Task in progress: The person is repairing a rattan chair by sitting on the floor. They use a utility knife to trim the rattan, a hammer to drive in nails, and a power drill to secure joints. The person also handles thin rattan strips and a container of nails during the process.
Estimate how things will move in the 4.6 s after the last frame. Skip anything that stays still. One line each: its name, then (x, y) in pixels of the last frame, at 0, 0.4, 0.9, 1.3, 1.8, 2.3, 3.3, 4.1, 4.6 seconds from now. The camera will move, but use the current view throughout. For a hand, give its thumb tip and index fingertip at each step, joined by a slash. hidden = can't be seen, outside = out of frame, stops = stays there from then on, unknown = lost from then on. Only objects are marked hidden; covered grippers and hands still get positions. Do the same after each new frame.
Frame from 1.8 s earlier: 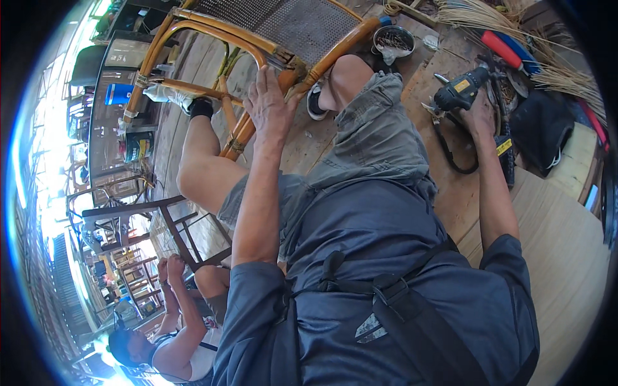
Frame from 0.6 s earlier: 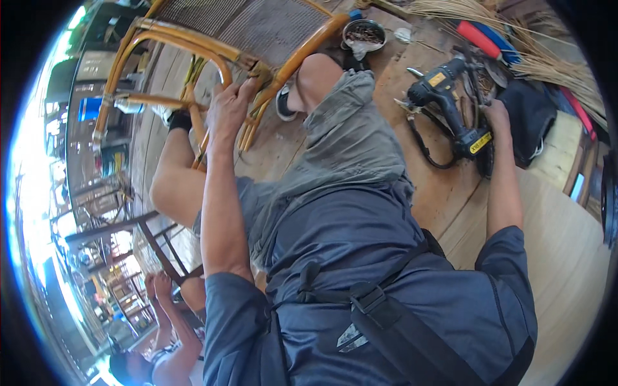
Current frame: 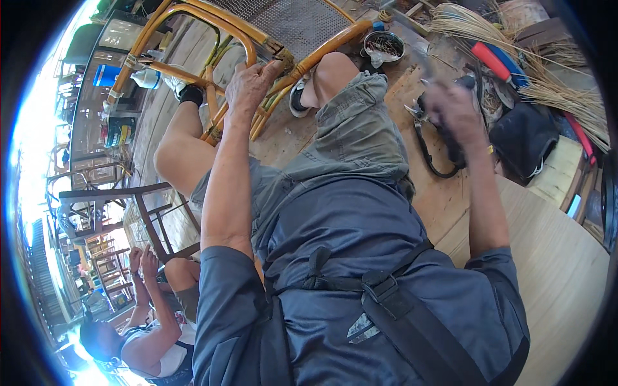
rattan chair with woven cane back: (227, 39) (229, 40) (221, 53) (222, 53) (240, 35) (246, 32) (260, 56) (284, 63) (290, 55)
dark metal hammer: (430, 77) (325, 79) (314, 74) (307, 75) (468, 70) (483, 102) stops
left hand: (277, 64)/(268, 73) (275, 62)/(267, 76) (280, 60)/(269, 73) (281, 62)/(270, 74) (284, 75)/(269, 82) (316, 100)/(296, 91) (320, 106)/(301, 89) (324, 103)/(303, 85) (327, 98)/(283, 76)
right hand: (427, 88)/(426, 89) (344, 97)/(354, 105) (335, 97)/(348, 95) (328, 100)/(340, 96) (468, 84)/(476, 89) (489, 105)/(495, 105) (408, 73)/(410, 71) (335, 97)/(346, 84) (366, 58)/(362, 61)

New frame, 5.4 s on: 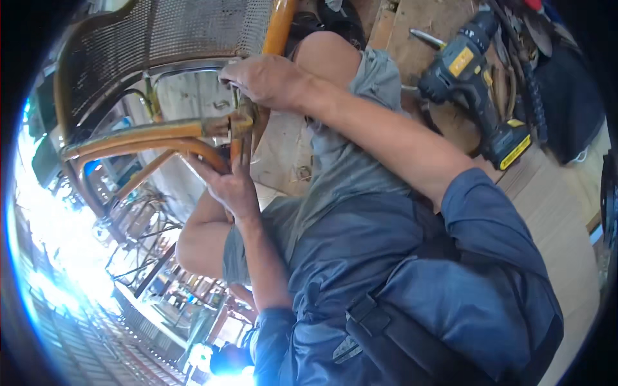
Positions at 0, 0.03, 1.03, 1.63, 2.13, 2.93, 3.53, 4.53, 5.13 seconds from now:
rattan chair with woven cane back: (174, 121) (168, 121) (167, 113) (162, 119) (177, 101) (189, 88) (177, 85) (186, 87) (183, 99)
black and yellow cordless drill: (468, 82) (468, 82) (468, 82) (474, 67) (469, 66) (475, 62) (481, 61) (512, 122) (377, 225)
left hand: (241, 148)/(190, 154) (236, 146)/(185, 152) (275, 148)/(227, 142) (290, 139)/(247, 139) (282, 129)/(247, 128) (270, 133)/(265, 135) (267, 132)/(257, 134) (276, 132)/(244, 127) (282, 186)/(343, 178)
right hand: (237, 82)/(228, 77) (234, 83)/(224, 78) (487, 84)/(501, 65) (473, 96)/(498, 61) (469, 93)/(490, 55) (484, 98)/(502, 62) (478, 89)/(498, 50) (490, 139)/(501, 122) (387, 238)/(391, 204)

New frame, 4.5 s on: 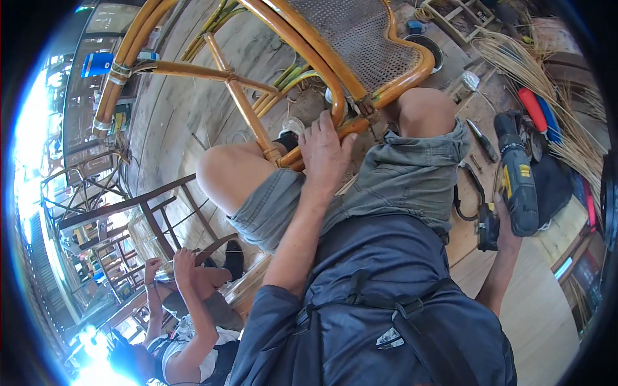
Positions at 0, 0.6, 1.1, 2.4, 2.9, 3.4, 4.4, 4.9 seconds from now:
black and yellow cordless drill: (515, 183) (434, 228) (413, 240) (407, 239) (406, 239) (408, 234) (494, 237) (488, 190)
left hand: (353, 137)/(328, 117) (391, 165)/(425, 182) (397, 182)/(425, 203) (393, 180)/(423, 197) (395, 182)/(424, 198) (398, 174)/(426, 190) (414, 223)/(423, 206) (380, 173)/(376, 162)
right hand: (496, 196)/(503, 188) (433, 243)/(440, 217) (421, 247)/(425, 222) (419, 244)/(426, 219) (422, 243)/(424, 221) (424, 238)/(426, 215) (469, 250)/(489, 234) (480, 207)/(502, 192)

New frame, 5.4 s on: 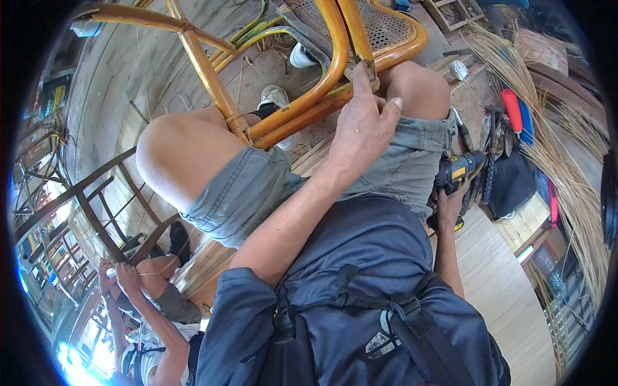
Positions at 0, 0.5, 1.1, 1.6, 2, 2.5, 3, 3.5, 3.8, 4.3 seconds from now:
rattan chair with woven cane back: (333, 43) (333, 43) outside (300, 5) outside outside (316, 50) stops
short rattan strip: hidden hidden hidden hidden hidden hidden (311, 147) (314, 181) (326, 189) (323, 193)
left hand: (394, 105)/(357, 73) (299, 76)/(290, 67) (286, 90)/(281, 108) (269, 128)/(263, 140) (279, 103)/(272, 116) (283, 79)/(281, 86) (270, 99)/(271, 98) (288, 179)/(292, 169) (310, 183)/(313, 174) (305, 183)/(307, 172)
right hand: (442, 190)/(466, 178) (398, 172)/(388, 161) (314, 126)/(315, 125) (316, 131)/(316, 133) (310, 130)/(310, 133) (304, 151)/(306, 155) (316, 160)/(317, 158) (346, 188)/(343, 179) (349, 197)/(346, 188) (337, 204)/(336, 193)

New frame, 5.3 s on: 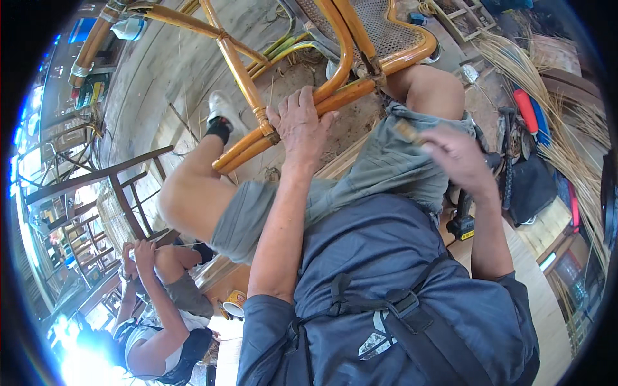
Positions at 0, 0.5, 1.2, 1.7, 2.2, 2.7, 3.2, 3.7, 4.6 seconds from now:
rattan chair with woven cane back: (323, 43) (300, 13) outside (285, 2) (281, 20) (270, 19) (182, 77) stops
short rattan strip: (408, 131) (315, 122) hidden hidden hidden hidden hidden hidden hidden
left hand: (332, 115)/(306, 88) (308, 73)/(279, 47) (282, 48)/(257, 45) (274, 35)/(251, 33) (275, 26)/(252, 25) (271, 18)/(245, 20) (272, 1)/(245, 6) (261, 23)/(237, 26) (246, 27)/(224, 35)
right hand: (425, 147)/(420, 133) (330, 116)/(331, 114) (374, 123)/(375, 127) (347, 113)/(350, 116) (329, 134)/(327, 132) (359, 130)/(362, 132) (362, 106)/(364, 109) (363, 112)/(364, 113) (340, 124)/(343, 125)

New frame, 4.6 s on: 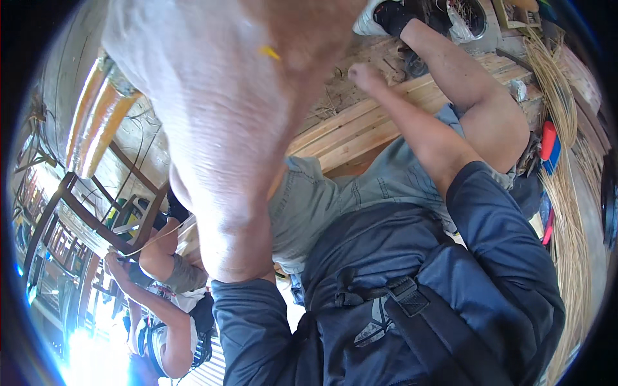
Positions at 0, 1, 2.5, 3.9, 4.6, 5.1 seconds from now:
rattan chair with woven cane back: (99, 116) (81, 92) (56, 92) hidden hidden hidden
short rattan strip: hidden hidden hidden (393, 113) (517, 94) hidden
right hand: (345, 76)/(346, 75) (310, 116)/(314, 115) (378, 71)/(385, 71) (421, 108)/(413, 77) (529, 118)/(523, 108) (524, 109)/(519, 107)

